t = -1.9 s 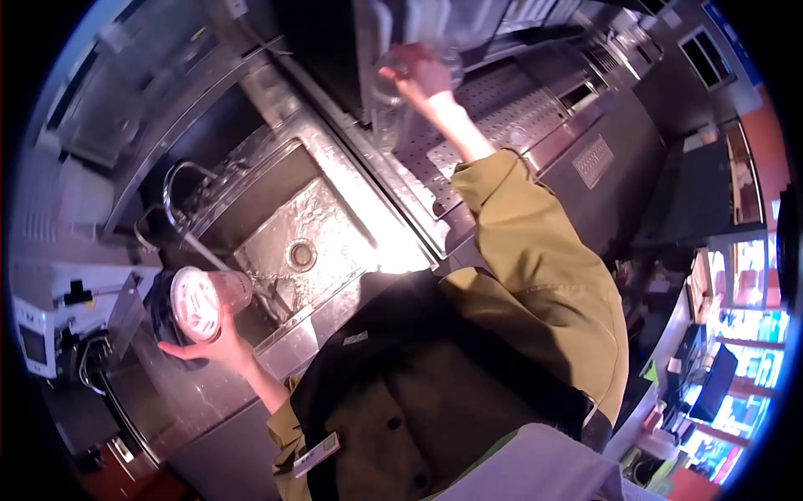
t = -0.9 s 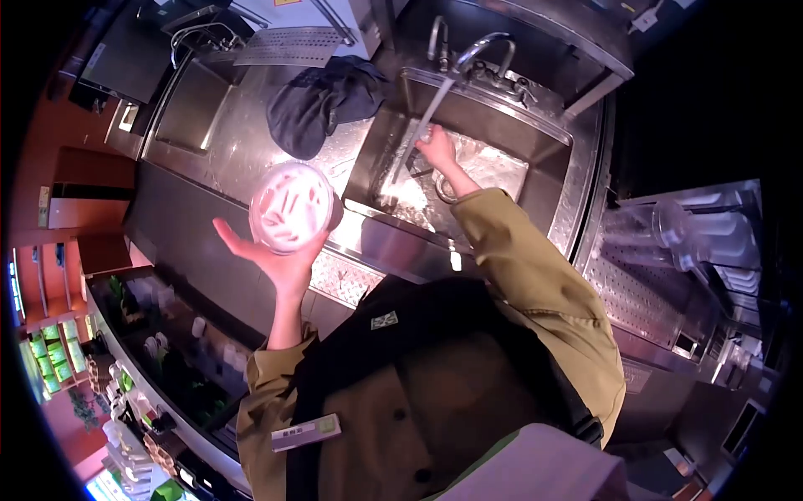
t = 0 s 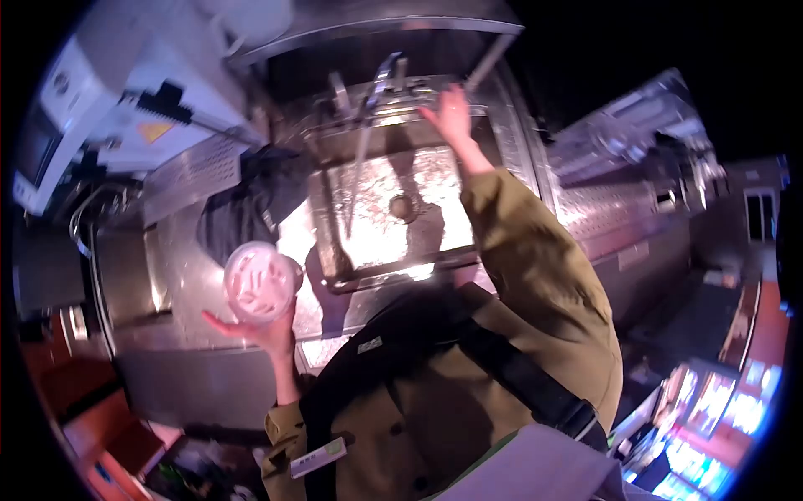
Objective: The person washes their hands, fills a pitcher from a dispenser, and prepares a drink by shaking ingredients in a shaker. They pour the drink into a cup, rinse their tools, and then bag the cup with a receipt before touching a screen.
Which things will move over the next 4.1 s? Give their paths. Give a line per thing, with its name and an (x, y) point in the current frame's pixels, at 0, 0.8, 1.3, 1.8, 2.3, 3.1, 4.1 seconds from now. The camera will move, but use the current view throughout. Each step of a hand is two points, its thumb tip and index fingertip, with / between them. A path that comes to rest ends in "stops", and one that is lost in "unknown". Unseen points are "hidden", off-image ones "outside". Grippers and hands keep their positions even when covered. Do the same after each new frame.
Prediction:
plastic drink cup with pink swirls: (262, 281) (342, 279) (366, 322) (352, 452) outside outside outside
stainless steel fridge door: hidden hidden hidden (388, 483) (388, 483) hidden (337, 458)
left hand: (291, 287)/(201, 309) (288, 309)/(316, 261) (343, 398)/(332, 321) (385, 454)/outside outside outside (396, 481)/(397, 478)
right hand: (422, 107)/(442, 96) (618, 117)/(635, 111) (458, 172)/(444, 171) (345, 226)/(344, 216) (315, 413)/(315, 411) (370, 489)/(369, 486) outside/(325, 491)

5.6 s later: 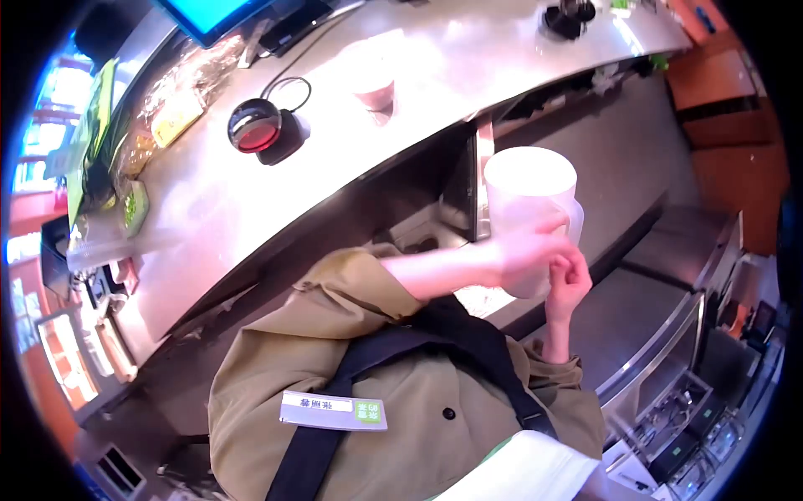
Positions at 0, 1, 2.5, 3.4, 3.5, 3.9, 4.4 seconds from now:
white lidded pitcher: (532, 215) (427, 49) (436, 40) (447, 116) (446, 122) (451, 138) (482, 127)
left hand: (571, 255)/(575, 234) (362, 38)/outside (374, 19)/outside (359, 106)/(326, 76) (373, 108)/(330, 71) (376, 101)/(322, 67) (407, 191)/(410, 172)
right hand: (557, 263)/(557, 253) outside outside (509, 115)/(498, 96) (507, 124)/(497, 102) (506, 146)/(496, 121) (544, 169)/(541, 134)

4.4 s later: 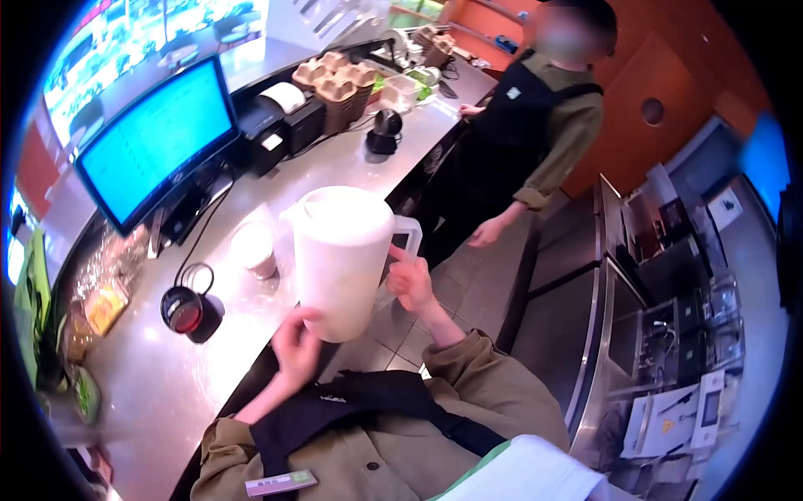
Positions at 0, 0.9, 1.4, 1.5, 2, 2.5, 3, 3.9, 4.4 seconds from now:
plastic drink cup with pink swirls: (256, 248) (256, 248) (256, 248) (256, 248) (256, 248) (256, 248) (256, 248) (305, 177) (312, 166)
white lidded pitcher: (341, 261) (310, 393) (290, 416) (301, 395) (298, 287) hidden hidden hidden hidden
stainless steel fridge door: (314, 322) (314, 322) (336, 307) (366, 284) (383, 261) (382, 256) (334, 303) hidden hidden
left hand: (310, 324)/(307, 310) (317, 408)/(322, 409) (292, 433)/(300, 437) (295, 412)/(299, 415) (293, 299)/(293, 297) (333, 332)/(332, 329) (281, 278)/(249, 275) (329, 179)/(295, 183) (324, 173)/(300, 170)
right hand: (393, 266)/(382, 245) (323, 303)/(318, 301) (334, 325)/(338, 323) (372, 317)/(387, 309) (410, 293)/(418, 276) (404, 299)/(414, 284) (322, 327)/(336, 331) (411, 143)/(419, 119) (384, 129)/(386, 102)

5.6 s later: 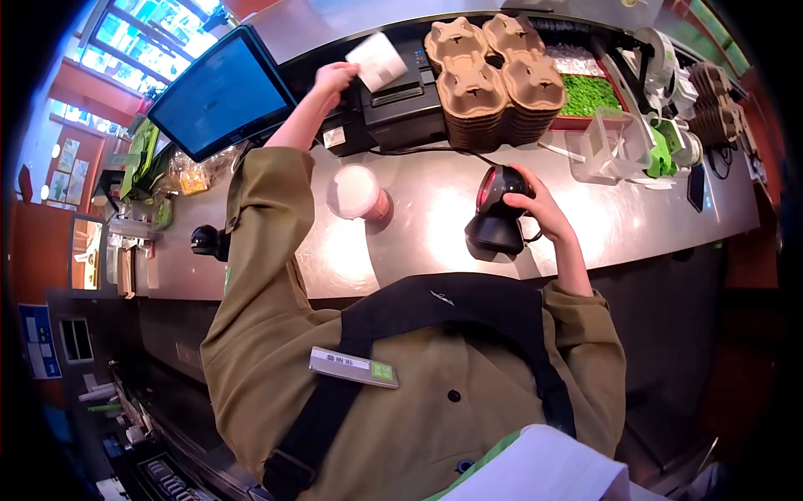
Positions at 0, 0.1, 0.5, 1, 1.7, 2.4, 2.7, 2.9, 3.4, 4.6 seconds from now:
black barcode scanner: (501, 207) (508, 200) (564, 166) (558, 192) stops
printed paper receipt: (376, 60) (367, 47) (562, 92) (612, 118) (635, 137) hidden hidden hidden hidden hidden
round translucent sealing paper: hidden hidden hidden hidden hidden (590, 116) (519, 209) (463, 222) (411, 238) hidden
plastic cup lid: hidden hidden hidden hidden hidden hidden hidden hidden outside (323, 201)
left hand: (360, 68)/(358, 70) (356, 57)/(355, 61) (542, 109)/(534, 106) (604, 124)/(606, 107) (628, 126)/(627, 112) (574, 130)/(554, 117) (488, 212)/(482, 202) (451, 230)/(448, 223) (401, 248)/(400, 246) (327, 210)/(335, 209)
right hand: (507, 198)/(509, 168) (520, 195)/(529, 159) (570, 187)/(623, 145) (634, 163)/(640, 144) (663, 95)/(667, 97) outside outside outside outside (340, 217)/(307, 183)

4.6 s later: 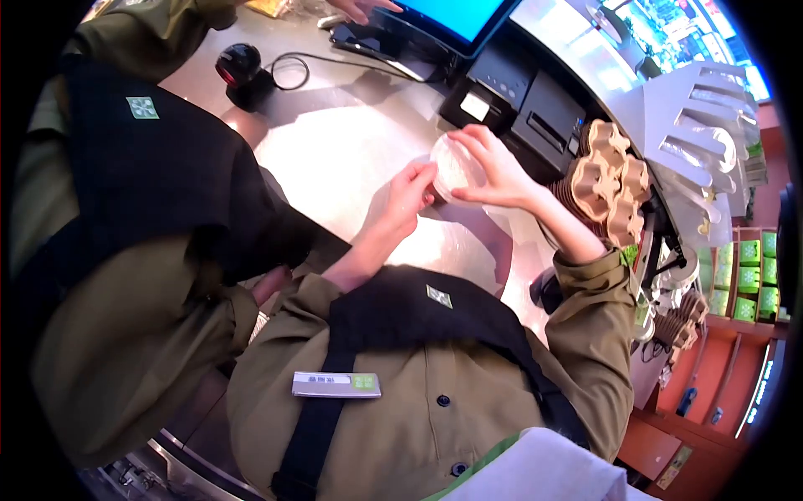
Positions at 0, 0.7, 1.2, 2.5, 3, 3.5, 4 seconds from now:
green takeaway bag with black handles: hidden hidden hidden hidden hidden (515, 354) (496, 367)
left hand: (431, 166)/(436, 170) (432, 165)/(439, 168) (438, 151)/(448, 143) (362, 377)/(354, 370) (351, 371)/(336, 356) (456, 372)/(458, 360) (480, 362)/(482, 361)
right hand: (461, 194)/(457, 134) (451, 192)/(452, 137) (451, 190)/(447, 137) (483, 345)/(492, 334) (503, 322)/(506, 316) (491, 352)/(496, 349) (490, 381)/(501, 378)

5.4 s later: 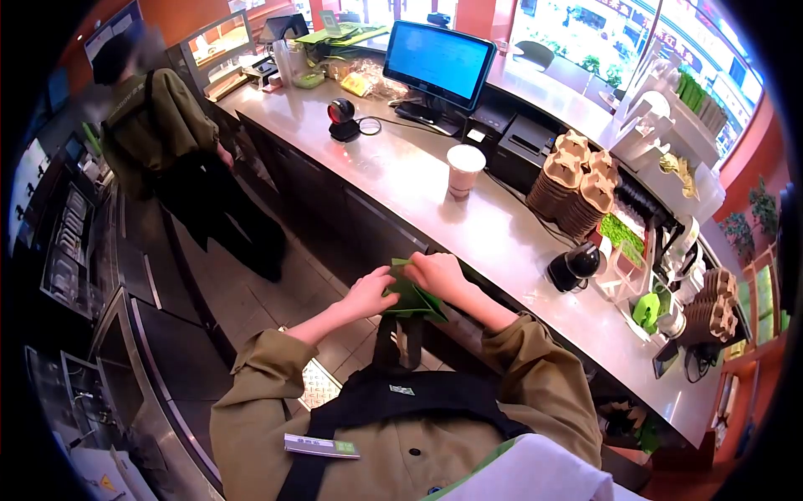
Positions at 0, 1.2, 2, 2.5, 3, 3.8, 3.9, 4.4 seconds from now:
plastic drink cup with pink swirls: (463, 170) (463, 170) (471, 174) (501, 78) hidden hidden hidden hidden
plastic cup lid: (465, 158) (465, 158) (465, 152) (487, 46) hidden hidden hidden hidden
green takeaway bag with black handles: (414, 296) (445, 327) (355, 90) (469, 144) (469, 124) (516, 152) (513, 147) (518, 130)
left hand: (391, 296)/(397, 280) (436, 323)/(450, 310) (327, 100)/(341, 78) (472, 103)/(481, 107) (468, 108)/(477, 104) (528, 129)/(535, 121) (519, 129)/(528, 120) (498, 130)/(513, 116)
right hand: (411, 269)/(417, 262) (449, 346)/(449, 345) (461, 170)/(467, 146) (493, 62)/(493, 33) (520, 134)/(489, 96) (494, 162)/(495, 158) (491, 165)/(491, 163) (498, 157)/(499, 157)

